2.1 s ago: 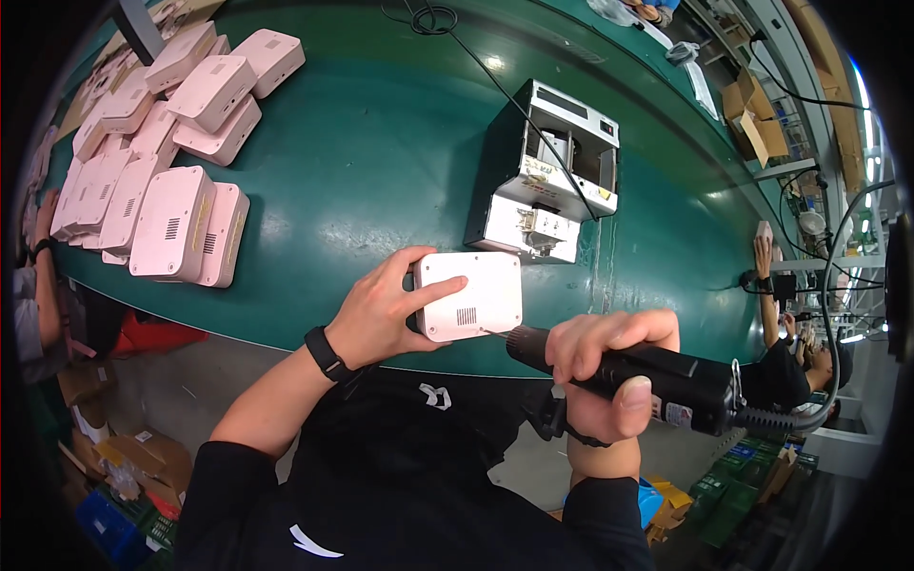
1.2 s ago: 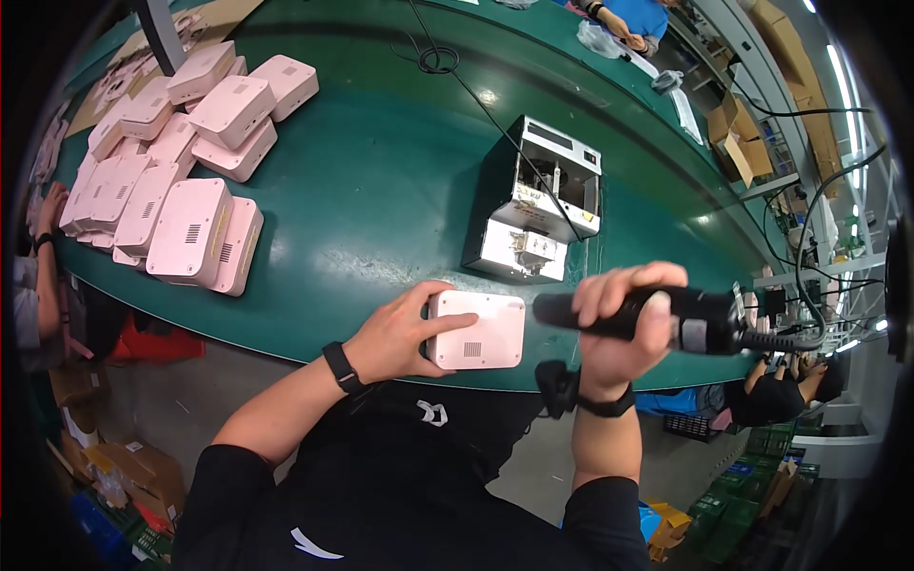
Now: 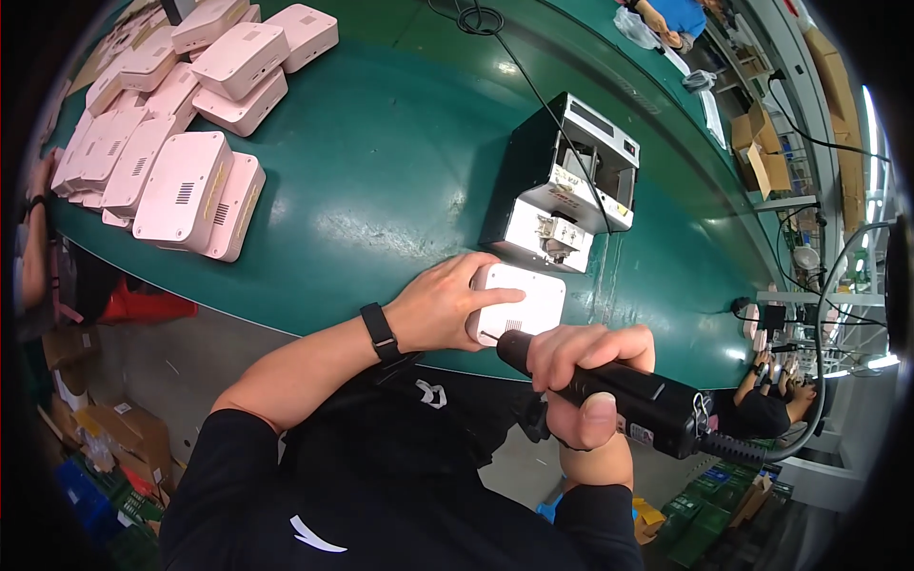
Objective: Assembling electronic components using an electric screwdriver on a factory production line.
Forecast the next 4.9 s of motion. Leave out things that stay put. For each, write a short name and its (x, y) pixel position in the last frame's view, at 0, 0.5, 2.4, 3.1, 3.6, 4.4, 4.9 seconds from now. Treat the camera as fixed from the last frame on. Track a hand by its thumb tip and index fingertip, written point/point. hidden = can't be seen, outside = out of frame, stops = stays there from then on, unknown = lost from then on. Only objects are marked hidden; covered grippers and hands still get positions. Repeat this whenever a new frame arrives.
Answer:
black electric screwdriver: (607, 390) (681, 386) (635, 362) (713, 308) (683, 261) (639, 261) (647, 256)
pink plastic device housing: (517, 307) (479, 318) (660, 130) stops
pink plastic device housing: (183, 190) (183, 190) hidden (492, 314) (499, 301) (483, 295) (479, 296)
left hand: (481, 338)/(521, 297) (447, 356)/(474, 297) (248, 274)/(245, 229) (454, 345)/(497, 291) (462, 331)/(505, 279) (447, 332)/(486, 279) (443, 333)/(483, 275)
right hand: (597, 411)/(597, 350) (706, 391)/(690, 352) (641, 335)/(637, 339) (741, 286)/(724, 271) (695, 223)/(678, 227) (614, 241)/(620, 236) (630, 237)/(629, 239)

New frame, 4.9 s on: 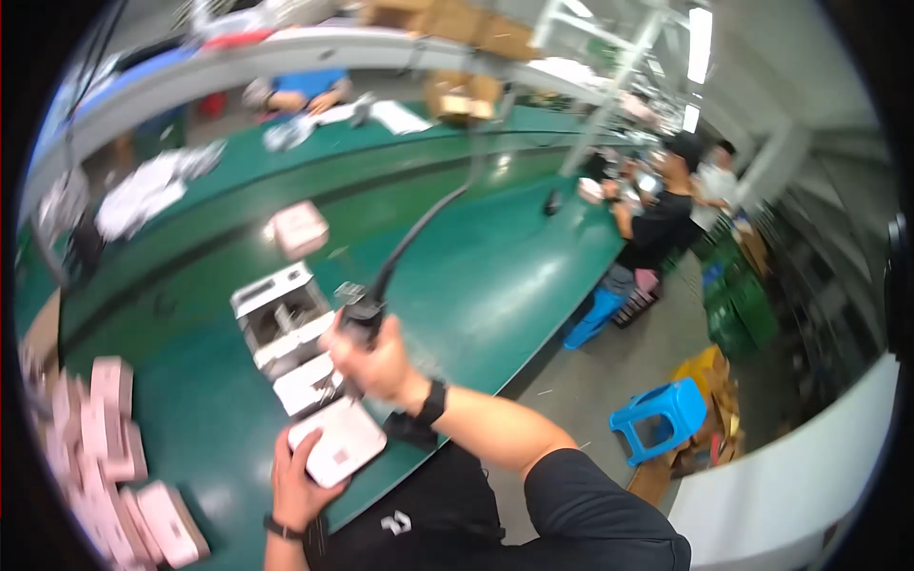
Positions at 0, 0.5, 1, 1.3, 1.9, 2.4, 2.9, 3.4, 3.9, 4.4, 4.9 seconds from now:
black electric screwdriver: (358, 328) (345, 323) (335, 340) (332, 346) (355, 331) (335, 345) (325, 366) (331, 352) (360, 342) (370, 326) (349, 325)
pink plastic device housing: (338, 441) (340, 437) (341, 434) (342, 432) (356, 431) (360, 422) (362, 423) (356, 428) (336, 435) (336, 435) hidden
left hand: (344, 482)/(317, 432) (346, 472)/(327, 426) (348, 471)/(330, 423) (349, 471)/(329, 424) (362, 467)/(345, 420) (367, 459)/(350, 410) (366, 462)/(352, 413) (361, 463)/(345, 417) (343, 471)/(324, 426) (342, 472)/(323, 425) unknown
right hand: (332, 336)/(337, 334) (326, 290)/(321, 297) (316, 314)/(311, 319) (313, 325)/(312, 329) (336, 305)/(333, 310) (317, 318)/(311, 320) (305, 354)/(304, 350) (313, 326)/(308, 330) (347, 310)/(340, 318) (361, 289)/(346, 296) (327, 292)/(322, 303)

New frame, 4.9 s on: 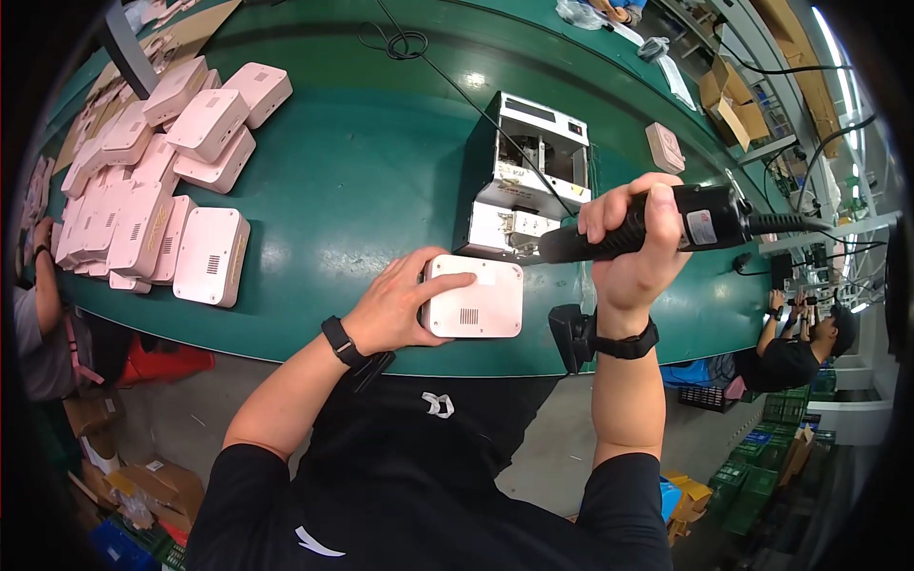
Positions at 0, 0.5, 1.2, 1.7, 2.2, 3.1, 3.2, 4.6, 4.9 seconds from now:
black electric screwdriver: (646, 227) (651, 267) (629, 331) (653, 282) (634, 277) (617, 305) (630, 290) (510, 359) (508, 367)
pink plastic device housing: hidden hidden (484, 294) (478, 299) (465, 297) (460, 298) (460, 298) (443, 297) (441, 299)
right hand: (657, 183)/(631, 184) (668, 232)/(641, 228) (638, 321)/(621, 304) (661, 253)/(642, 240) (653, 244)/(624, 237) (621, 292)/(603, 266) (643, 271)/(622, 248) (476, 393)/(496, 322) (477, 387)/(492, 322)

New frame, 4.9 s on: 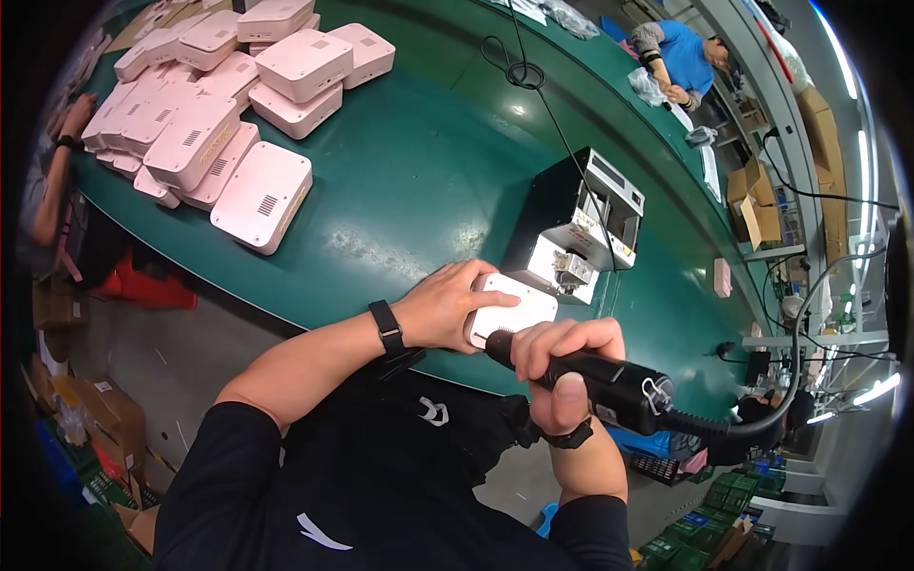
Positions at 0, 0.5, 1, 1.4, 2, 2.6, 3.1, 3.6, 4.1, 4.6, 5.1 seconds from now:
black electric screwdriver: (583, 377) (574, 370) (636, 355) (642, 377) (614, 352) (682, 370) (707, 339) (636, 347) (687, 294) (672, 320) (655, 326)
pink plastic device housing: (511, 311) (508, 311) (502, 321) (511, 293) (504, 95) (613, 118) stops
pink plastic device housing: hidden hidden hidden hidden (330, 152) (330, 152) (236, 157) (485, 323) (531, 330) (524, 325) (527, 322)
right hand: (566, 387)/(566, 339) (558, 391)/(560, 341) (685, 353)/(649, 315) (664, 369)/(652, 352) (622, 350)/(624, 333) (700, 377)/(702, 363) (729, 320)/(725, 317) (638, 327)/(645, 319) (705, 260)/(692, 262) (688, 292)/(678, 289) (663, 300)/(655, 301)

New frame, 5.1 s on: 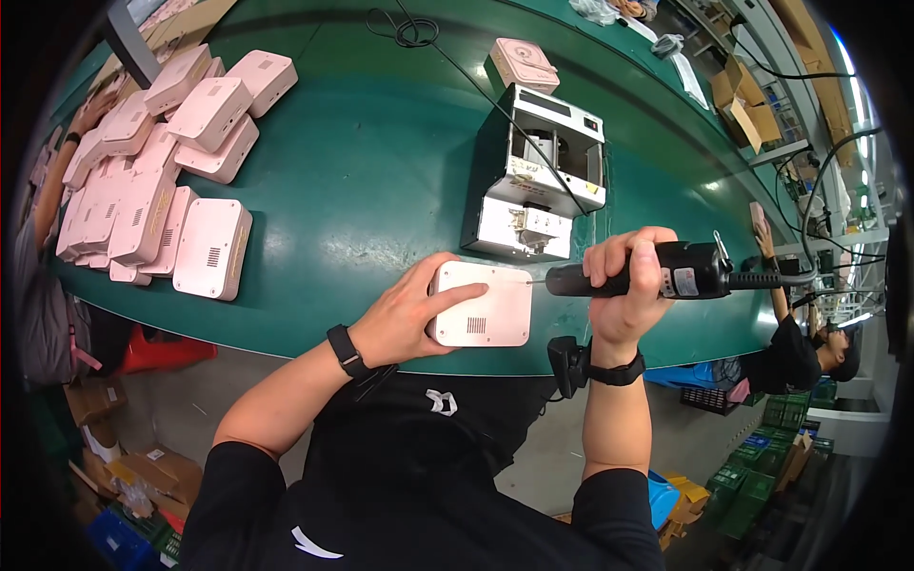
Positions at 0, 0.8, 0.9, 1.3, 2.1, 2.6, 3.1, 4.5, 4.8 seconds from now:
black electric screwdriver: (640, 274) (646, 237) (641, 240) (621, 244) (648, 229) (612, 238) (604, 232) (633, 336) (672, 282)
pink plastic device housing: (481, 304) (491, 300) (493, 300) (492, 298) (514, 307) (512, 301) (511, 303) (484, 293) (485, 295)
right hand: (642, 241)/(635, 244) (651, 197)/(641, 198) (648, 199)/(636, 202) (613, 212)/(605, 214) (654, 191)/(642, 189) (595, 212)/(586, 211) (595, 204)/(590, 206) (628, 322)/(622, 306) (678, 254)/(664, 240)

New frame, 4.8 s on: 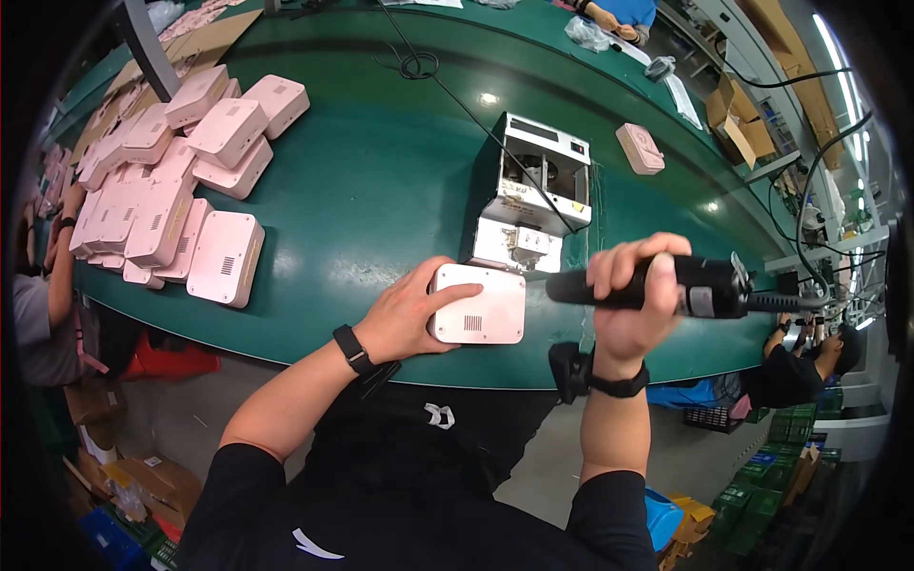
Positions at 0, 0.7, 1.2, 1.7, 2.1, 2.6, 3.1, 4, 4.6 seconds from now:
black electric screwdriver: (650, 285) (603, 339) (568, 363) (613, 280) (624, 238) (547, 346) (481, 386) (644, 329) (632, 363)
pink plastic device housing: (478, 304) (474, 303) (471, 305) (483, 308) (488, 311) (484, 307) (460, 320) (406, 351) (418, 165)
left hand: (452, 340)/(478, 289) (455, 340)/(479, 290) (458, 339)/(481, 293) (463, 345)/(492, 294) (466, 346)/(495, 295) (471, 341)/(496, 293) unknown
right hand: (653, 258)/(642, 248) (603, 331)/(592, 306) (520, 358)/(540, 333) (617, 249)/(604, 245) (632, 200)/(620, 198) (520, 352)/(531, 309) (419, 394)/(452, 357) (678, 304)/(664, 297) (636, 343)/(638, 337)

